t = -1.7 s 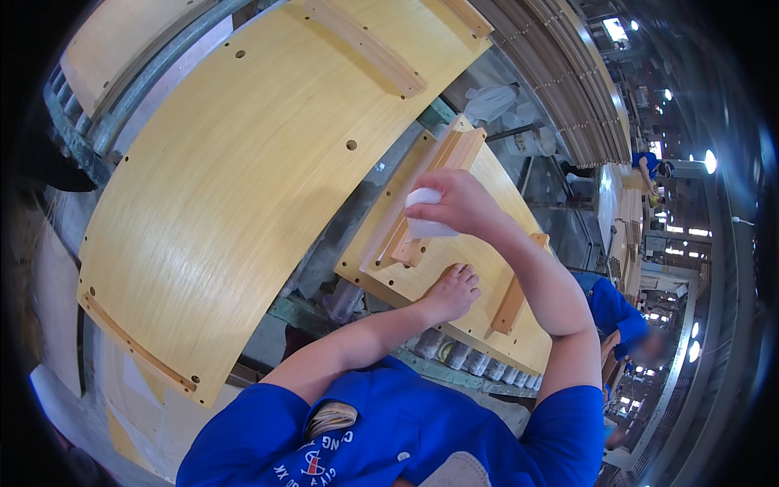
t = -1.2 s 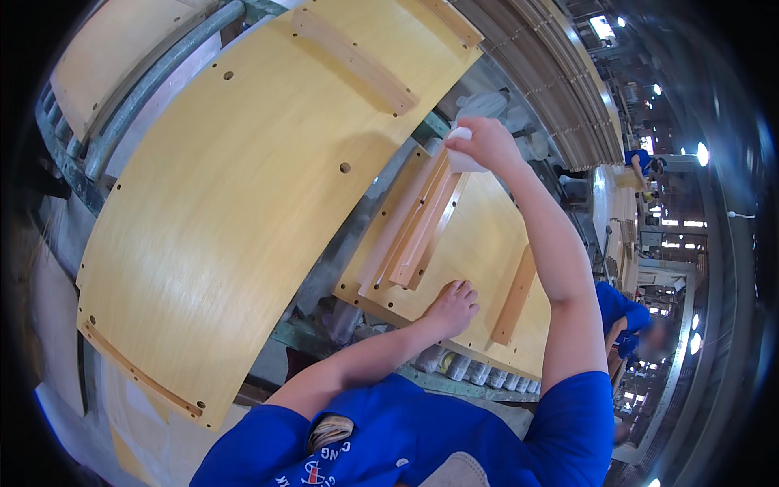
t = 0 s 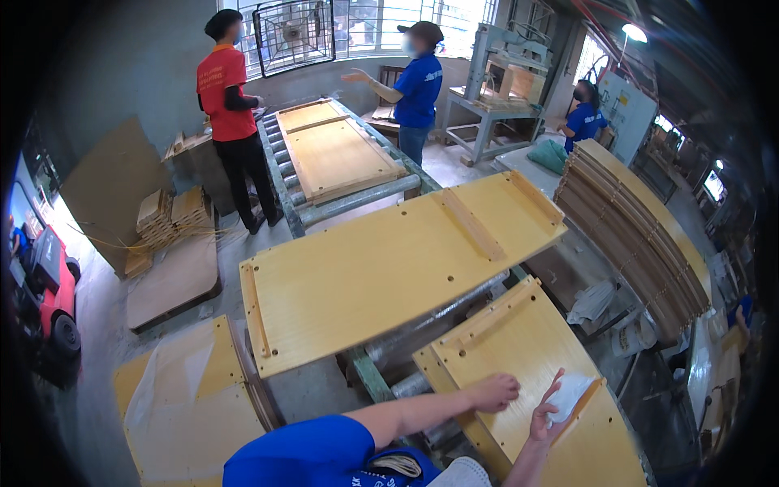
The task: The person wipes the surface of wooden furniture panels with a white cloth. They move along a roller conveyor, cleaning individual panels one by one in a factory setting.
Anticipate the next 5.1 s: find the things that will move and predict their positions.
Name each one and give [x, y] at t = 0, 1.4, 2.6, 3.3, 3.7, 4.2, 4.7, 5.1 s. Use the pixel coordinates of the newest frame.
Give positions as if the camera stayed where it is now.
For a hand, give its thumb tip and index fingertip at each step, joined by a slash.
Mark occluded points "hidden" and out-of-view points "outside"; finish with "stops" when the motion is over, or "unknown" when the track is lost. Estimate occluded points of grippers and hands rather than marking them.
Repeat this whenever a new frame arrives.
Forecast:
white cone-shaped glue bag: [568, 397] [457, 372] [462, 378] [488, 426] [507, 462] [509, 465] outside outside
left hand: [509, 406]/[516, 397] [359, 409]/[362, 409] [323, 400]/[322, 399] [331, 411]/[329, 409] [351, 419]/[349, 415] [351, 425]/[349, 422] [375, 448]/[373, 444] [478, 458]/[487, 452]
right hand: [579, 395]/[567, 371] [458, 365]/[473, 361] [458, 371]/[475, 368] [486, 420]/[503, 418] [506, 456]/[521, 456] [507, 460]/[522, 460] outside outside

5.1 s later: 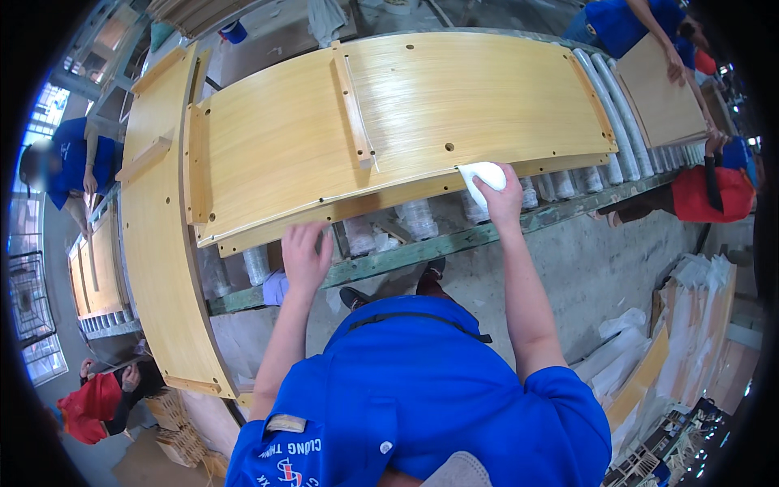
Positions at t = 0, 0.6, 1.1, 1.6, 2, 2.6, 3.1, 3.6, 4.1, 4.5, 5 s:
white cone-shaped glue bag: [483, 181] [501, 178] [556, 170] [566, 170] [581, 169] [612, 166] [617, 164] [620, 166] [607, 163] [490, 214] [377, 313]
left hand: [331, 237]/[326, 225] [349, 202]/[325, 168] [344, 205]/[322, 169] [342, 206]/[321, 170] [340, 205]/[321, 168] [340, 205]/[321, 168] [339, 204]/[321, 168] [349, 200]/[330, 168] [351, 199]/[329, 167] [328, 298]/[324, 294] [291, 296]/[279, 292]
right hand: [475, 178]/[488, 165] [494, 175]/[506, 164] [550, 165]/[560, 159] [562, 166]/[572, 160] [578, 163]/[587, 159] [611, 157]/[620, 160] [616, 156]/[623, 158] [628, 160]/[621, 159] [625, 165]/[599, 128] [507, 185]/[459, 191] [370, 285]/[346, 301]

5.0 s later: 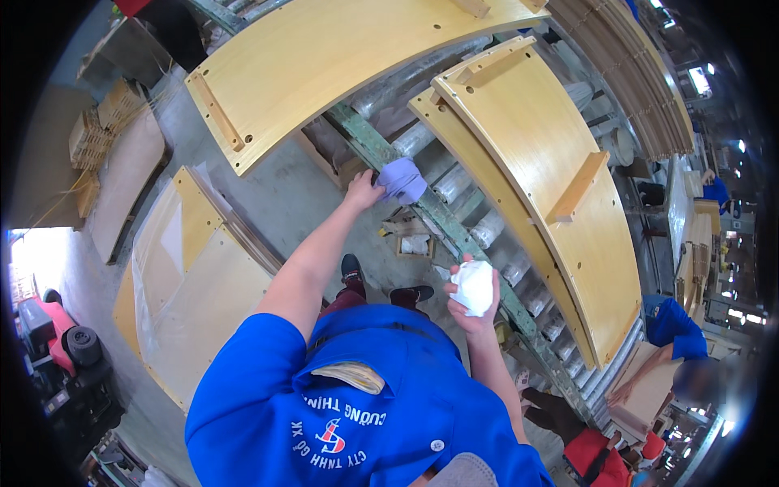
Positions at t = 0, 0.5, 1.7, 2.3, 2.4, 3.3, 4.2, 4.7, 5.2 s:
white cone-shaped glue bag: [473, 287] [418, 244] [454, 329] [494, 426] [494, 440] [477, 466] [481, 467] [493, 472] outside
left hand: [382, 186]/[375, 171] [380, 189]/[372, 193] [361, 184]/[354, 180] [414, 331]/[414, 321] [434, 338]/[434, 330] [459, 354]/[459, 344] [473, 360]/[474, 352] [510, 376]/[510, 369] [484, 433]/[483, 427]
right hand: [497, 269]/[468, 255] [433, 232]/[415, 227] [473, 323]/[454, 310] [509, 422]/[501, 412] [507, 437]/[503, 426] [487, 469]/[495, 453] [487, 474]/[501, 455] [491, 480]/[511, 465] outside

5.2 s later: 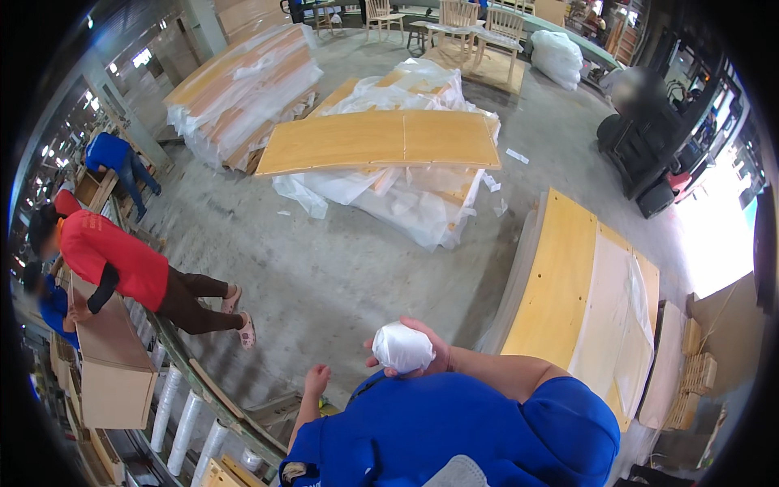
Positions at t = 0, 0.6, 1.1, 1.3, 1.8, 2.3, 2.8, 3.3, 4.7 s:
white cone-shaped glue bag: [403, 347] [463, 333] [424, 360] [378, 397] [328, 430] [353, 436] outside outside outside
left hand: [330, 362]/[331, 365] [389, 302]/[390, 311] outside unknown
right hand: [402, 316]/[368, 345] [465, 299]/[426, 328] [420, 327]/[389, 365] [362, 363]/[352, 409] [293, 416]/[322, 454] [324, 460]/[367, 474] outside outside outside

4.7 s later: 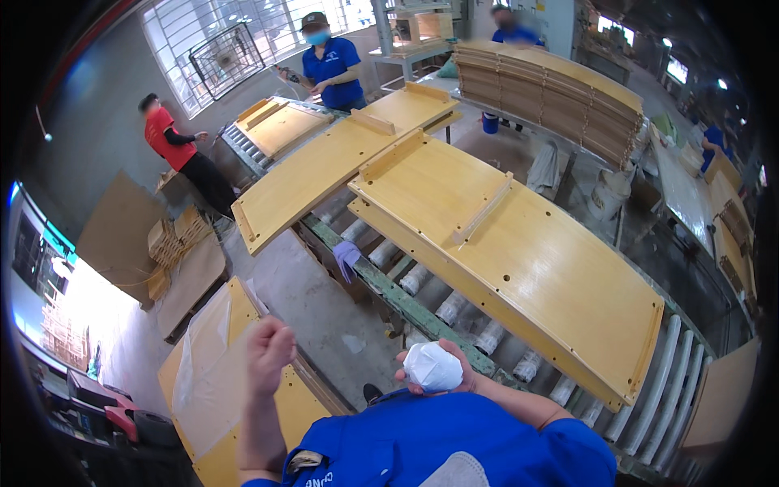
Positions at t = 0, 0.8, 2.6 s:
white cone-shaped glue bag: [432, 366] [446, 376] [436, 371]
left hand: [293, 333]/[292, 344] outside unknown
right hand: [446, 338]/[400, 357] [464, 347]/[415, 364] [452, 339]/[404, 360]

